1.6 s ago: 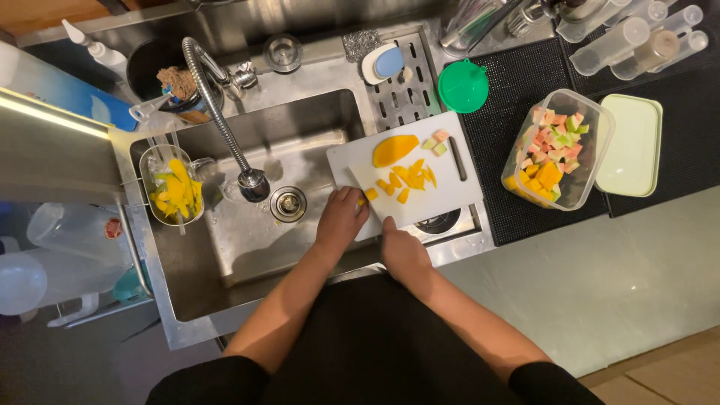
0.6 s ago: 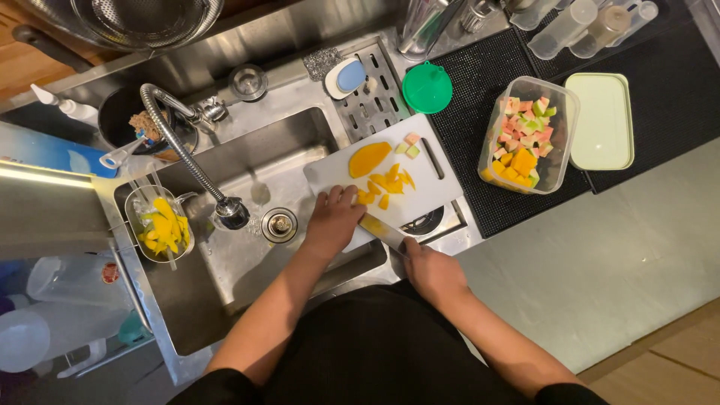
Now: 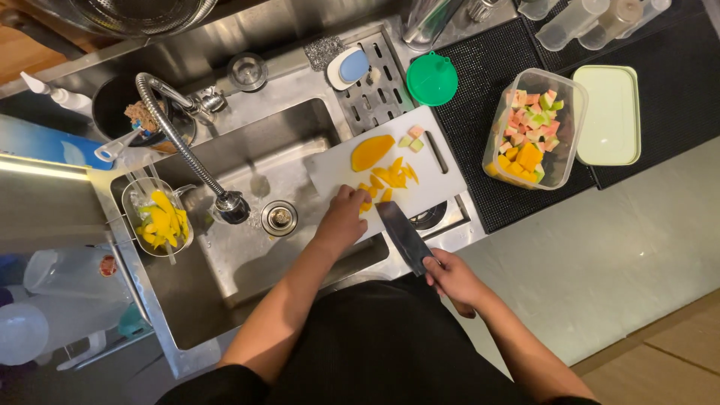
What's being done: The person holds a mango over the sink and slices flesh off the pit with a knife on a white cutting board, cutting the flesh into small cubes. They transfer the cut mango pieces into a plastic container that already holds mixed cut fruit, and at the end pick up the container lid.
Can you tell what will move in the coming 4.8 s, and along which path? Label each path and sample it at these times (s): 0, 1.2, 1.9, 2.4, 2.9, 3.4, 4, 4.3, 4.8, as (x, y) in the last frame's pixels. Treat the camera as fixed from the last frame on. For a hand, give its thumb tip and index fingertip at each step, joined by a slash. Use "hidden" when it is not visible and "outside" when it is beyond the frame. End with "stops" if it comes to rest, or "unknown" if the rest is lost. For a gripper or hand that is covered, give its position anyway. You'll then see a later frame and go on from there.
cleaver knife: (406, 240) (575, 196) (594, 197) (593, 199) (569, 190) (477, 203) (367, 261) (353, 277) (357, 276)
large mango piece: (371, 152) (371, 152) (384, 143) (383, 145) (381, 143) (360, 137) (366, 207) (368, 217) (368, 215)
left hand: (360, 222)/(368, 201) (490, 154)/(497, 130) (394, 164)/(385, 127) (390, 159)/(378, 132) (391, 157)/(373, 132) (379, 140)/(374, 132) (343, 183)/(361, 181) (343, 188)/(361, 189) (343, 187)/(365, 182)
right hand: (424, 260)/(419, 265) (574, 227)/(576, 227) (608, 213)/(605, 209) (608, 213)/(606, 212) (583, 222)/(588, 215) (494, 248)/(494, 248) (409, 286)/(405, 250) (393, 302)/(397, 267) (394, 302)/(403, 271)

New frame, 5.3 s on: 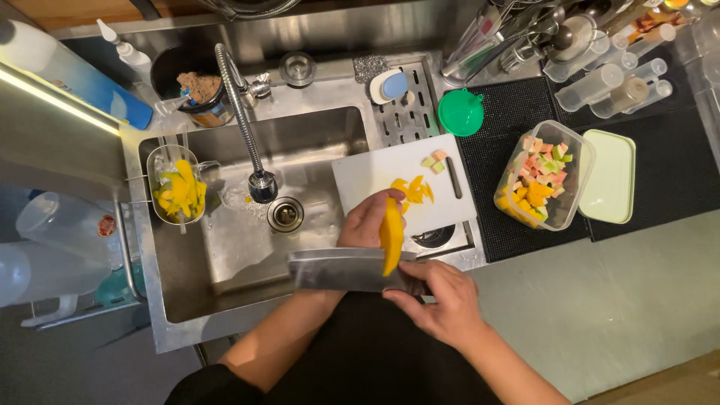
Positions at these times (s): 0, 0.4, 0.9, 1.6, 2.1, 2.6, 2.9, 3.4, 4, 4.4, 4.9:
cleaver knife: (354, 271) (349, 259) (357, 237) (385, 180) (457, 182) (448, 221) (407, 229) (404, 226) (398, 229) (398, 235) (422, 233)
large mango piece: (391, 233) (392, 234) (373, 264) (345, 236) (378, 166) (393, 163) stops
mango strip: hidden hidden (387, 247) (375, 186) (374, 186) (372, 186) (372, 186) (375, 204) (373, 205) (363, 205) (373, 217)
left hand: (378, 193)/(400, 197) (376, 196)/(405, 202) (373, 202)/(404, 201) (331, 211)/(350, 212) (388, 180)/(377, 146) (384, 178)/(378, 157) (363, 201)/(363, 186) (371, 222)/(372, 202) (364, 218)/(366, 208) (365, 214)/(358, 197) (364, 216)/(369, 206)
right hand: (390, 293)/(406, 266) (390, 289)/(407, 260) (395, 265)/(410, 240) (397, 199)/(411, 183) (460, 213)/(483, 204) (458, 255)/(475, 248) (419, 260)/(424, 253) (412, 252)/(415, 249) (413, 257)/(416, 252) (416, 265)/(421, 264) (431, 257)/(436, 252)

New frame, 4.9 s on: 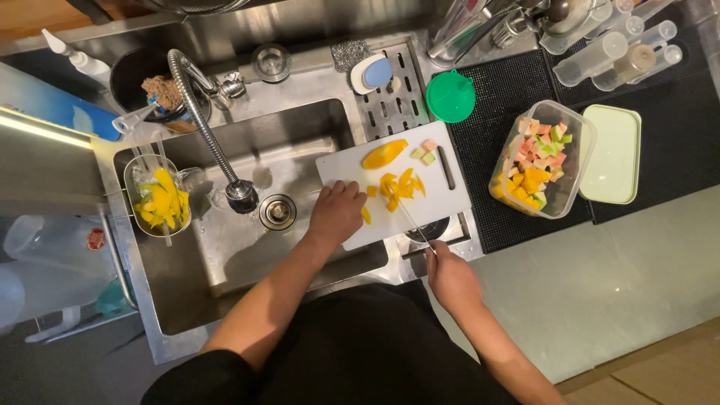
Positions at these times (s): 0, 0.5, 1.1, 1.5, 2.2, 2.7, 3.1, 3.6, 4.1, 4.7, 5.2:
cleaver knife: (416, 227) (412, 222) (401, 218) (382, 226) (376, 209) (371, 218) (364, 214) (381, 216) (377, 217) (367, 229) (364, 223)
left hand: (355, 214)/(359, 202) (368, 203)/(381, 193) (352, 215)/(354, 203) (362, 225)/(355, 215) (354, 224)/(350, 213) (356, 223)/(352, 213) (357, 224)/(356, 214) (353, 215)/(364, 200) (339, 198)/(350, 179) (356, 229)/(354, 221) (358, 226)/(353, 220)
right hand: (427, 252)/(432, 245) (430, 254)/(436, 238) (413, 248)/(415, 243) (400, 259)/(405, 254) (387, 239)/(393, 229) (386, 248)/(390, 239) (384, 247)/(388, 243) (397, 238)/(404, 228) (396, 248)/(404, 242) (386, 263)/(389, 253) (395, 263)/(392, 249)

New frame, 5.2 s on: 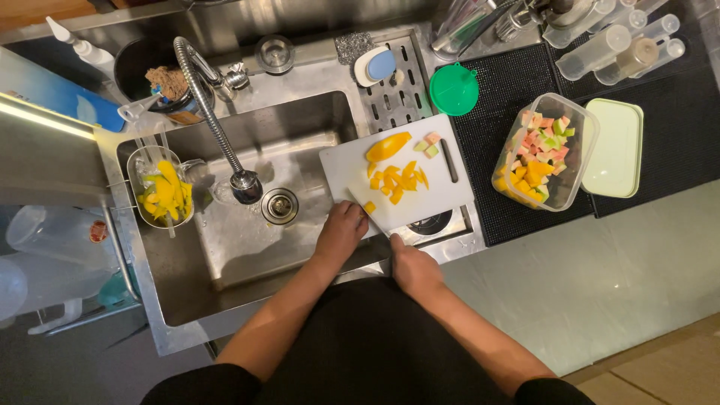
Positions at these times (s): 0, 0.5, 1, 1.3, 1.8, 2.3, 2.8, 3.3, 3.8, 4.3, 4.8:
cleaver knife: (371, 217) (402, 228) (431, 247) (406, 239) (451, 224) (646, 211) (451, 222) (455, 221) (521, 191) stops
mango strip: (362, 211) (364, 211) (369, 210) (372, 209) (419, 191) (571, 172) hidden hidden hidden hidden hidden
clear plastic container of cut fruit: (544, 153) (544, 153) (544, 153) (544, 153) (544, 153) (544, 153) (544, 153) (544, 153) (582, 154) (630, 171) (630, 171)
pale green container lid: (612, 147) (612, 147) (612, 147) (612, 147) (612, 147) (612, 147) (612, 147) (612, 147) (640, 149) (711, 160) (563, 183)
left hand: (366, 221)/(361, 214) (367, 224)/(364, 202) (377, 216)/(379, 205) (372, 216)/(372, 203) (413, 196)/(414, 183) (547, 176)/(559, 165) (342, 240)/(338, 224) (373, 224)/(367, 210) (549, 170)/(525, 179) (573, 182)/(552, 191) (583, 131)/(569, 131)
right hand: (403, 257)/(399, 244) (419, 261)/(423, 250) (445, 271)/(441, 277) (417, 260)/(415, 268) (446, 249)/(442, 259) (605, 249)/(599, 258) (454, 252)/(448, 228) (460, 248)/(460, 239) (627, 185)/(638, 182) outside (633, 200)/(623, 202)

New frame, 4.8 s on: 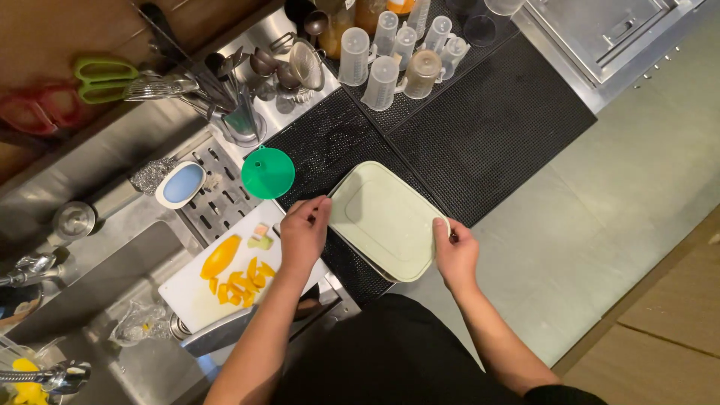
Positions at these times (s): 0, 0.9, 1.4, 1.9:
clear plastic container of cut fruit: (384, 226) (382, 221) (391, 221) (401, 200)
pale green container lid: (386, 220) (380, 219) (386, 222) (392, 196)
left hand: (325, 201)/(325, 199) (324, 194)/(319, 191) (340, 237)/(334, 235) unknown
right hand: (439, 222)/(438, 223) (435, 226)/(435, 222) (444, 188)/(445, 190) (440, 207)/(453, 200)

